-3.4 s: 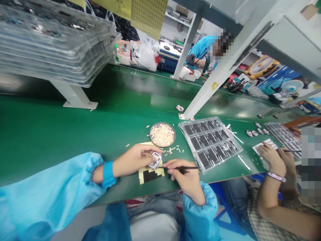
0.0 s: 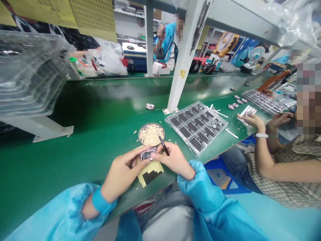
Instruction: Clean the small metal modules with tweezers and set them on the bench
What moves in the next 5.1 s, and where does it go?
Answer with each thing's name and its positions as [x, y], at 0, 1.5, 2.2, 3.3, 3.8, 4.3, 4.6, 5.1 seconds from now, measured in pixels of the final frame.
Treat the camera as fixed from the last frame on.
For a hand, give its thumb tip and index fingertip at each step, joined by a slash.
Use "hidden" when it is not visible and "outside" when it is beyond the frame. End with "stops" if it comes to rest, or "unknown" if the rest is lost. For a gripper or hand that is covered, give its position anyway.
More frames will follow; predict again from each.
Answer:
black tweezers: [164, 147] [160, 149] [159, 157] [177, 136] [171, 154] [168, 156] [168, 155] [172, 153]
small purple-rimmed metal module: [148, 155] [147, 155] [146, 155] [105, 108] [100, 115] stops
small purple-rimmed metal module: [149, 106] [149, 106] [149, 106] [149, 106] [141, 132] [147, 157] stops
left hand: [149, 159]/[150, 147] [147, 159]/[150, 152] [146, 159]/[151, 151] [137, 109]/[128, 105] [149, 136]/[143, 123] [154, 162]/[157, 149] stops
right hand: [150, 158]/[156, 155] [146, 157]/[151, 156] [151, 158]/[149, 155] [173, 138]/[179, 149] [165, 159]/[166, 156] [160, 166]/[160, 163] [161, 165]/[162, 161] [164, 160]/[166, 158]

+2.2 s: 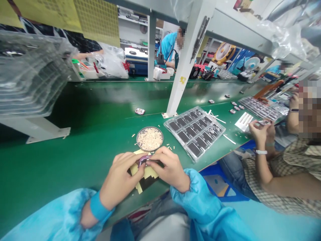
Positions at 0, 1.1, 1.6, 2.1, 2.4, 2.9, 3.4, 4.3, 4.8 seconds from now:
black tweezers: [157, 162] [176, 141] [169, 160] [166, 161] [166, 160] [170, 159] [172, 156] [171, 159] [170, 159]
small purple-rimmed metal module: [144, 160] [104, 110] [100, 119] stops
small purple-rimmed metal module: [140, 111] [140, 111] [140, 135] [147, 162] stops
left hand: [144, 163]/[149, 156] [137, 112]/[127, 108] [147, 141]/[141, 127] [151, 167]/[155, 153] [151, 167]/[155, 153] [152, 168]/[155, 153] [150, 161]/[154, 155] stops
right hand: [149, 163]/[147, 160] [172, 143]/[177, 154] [163, 165]/[164, 161] [158, 172]/[158, 168] [159, 170]/[159, 166] [162, 165]/[164, 163] [162, 160]/[162, 160] [160, 161]/[158, 162] [159, 161]/[156, 162]

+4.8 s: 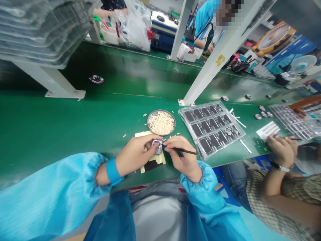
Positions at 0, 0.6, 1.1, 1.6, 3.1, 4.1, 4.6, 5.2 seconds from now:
right hand: [168, 148]/[166, 149] [170, 149]/[171, 148] [168, 149]/[168, 149] [168, 149]/[169, 149] [169, 150]/[170, 148] [172, 150]/[172, 148] [172, 150]/[173, 146] [172, 152]/[172, 151]

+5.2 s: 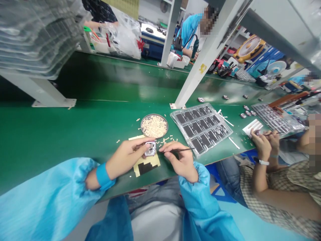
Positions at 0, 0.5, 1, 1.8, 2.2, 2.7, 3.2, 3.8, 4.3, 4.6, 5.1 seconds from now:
black tweezers: [177, 150] [188, 148] [223, 130] [173, 149] [174, 143] [165, 147] [165, 143] stops
small dark circuit board: hidden hidden [220, 130] [159, 149] [159, 142] [148, 146] [150, 145] stops
left hand: [151, 145]/[155, 139] [152, 151]/[149, 141] [154, 149]/[150, 143] [152, 150]/[151, 141] [151, 147]/[151, 140] [144, 138]/[150, 137] [148, 146]/[152, 137] [150, 149]/[154, 137] [152, 150]/[154, 136] [151, 150]/[154, 138] [154, 151]/[154, 137]
right hand: [166, 153]/[165, 152] [188, 149]/[179, 156] [218, 130]/[219, 130] [162, 152]/[160, 149] [163, 146]/[160, 147] [153, 150]/[154, 152] [154, 147]/[155, 150] [155, 145]/[156, 149] [155, 146]/[158, 151] [155, 145]/[158, 152] [152, 148]/[158, 140]

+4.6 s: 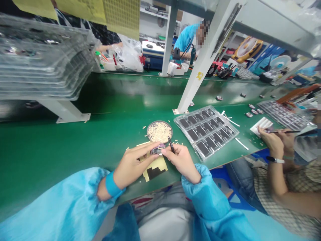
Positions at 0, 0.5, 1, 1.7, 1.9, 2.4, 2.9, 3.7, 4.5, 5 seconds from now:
black tweezers: [172, 147] [171, 147] [171, 147] [171, 148] [172, 148] [171, 149] [169, 147] [169, 153] [158, 152] [178, 134]
small purple-rimmed metal module: [158, 149] [158, 150] [159, 150] [159, 150] [159, 150] [159, 151] [159, 151] [155, 151] [151, 147] [139, 121]
left hand: [158, 156]/[160, 144] [160, 156]/[160, 143] [160, 156]/[161, 144] [160, 156]/[161, 144] [160, 157]/[160, 144] [160, 157]/[161, 145] [156, 155]/[161, 145] [154, 154]/[160, 147] [149, 151]/[155, 142] [137, 122]/[137, 116]
right hand: [161, 150]/[164, 157] [159, 154]/[164, 145] [160, 152]/[164, 145] [159, 153]/[163, 146] [160, 153]/[163, 146] [160, 153]/[163, 147] [157, 153]/[160, 151] [161, 154]/[160, 153] [159, 151]/[154, 150] [173, 133]/[172, 136]

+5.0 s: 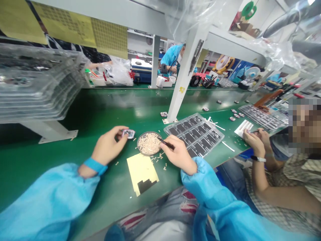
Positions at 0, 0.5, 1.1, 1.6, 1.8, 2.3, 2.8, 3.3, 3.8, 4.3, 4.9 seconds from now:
black tweezers: [167, 143] [176, 152] [164, 160] [161, 164] [168, 159] [165, 163] [165, 165] [163, 164] [165, 159] [159, 165] [159, 165]
small purple-rimmed metal module: [129, 134] [114, 117] stops
small purple-rimmed metal module: [164, 114] [165, 113] [142, 163] [140, 170] [140, 170] [141, 170] [141, 170] [141, 169] [140, 172] stops
left hand: [127, 135]/[127, 129] [168, 116]/[162, 113] [146, 156]/[147, 155] [142, 171]/[149, 165] [142, 171]/[148, 163] [142, 170]/[149, 164] [142, 172]/[149, 164] [144, 170]/[150, 162] [145, 171]/[151, 164] [145, 174]/[153, 165] [145, 174]/[153, 165]
right hand: [162, 143]/[161, 145] [172, 151]/[169, 153] [157, 168]/[157, 164] [155, 172]/[155, 170] [159, 166]/[159, 163] [157, 167]/[154, 165] [157, 170]/[155, 167] [155, 169]/[154, 168] [157, 166]/[159, 164] [149, 170]/[149, 166] [149, 169]/[149, 166]

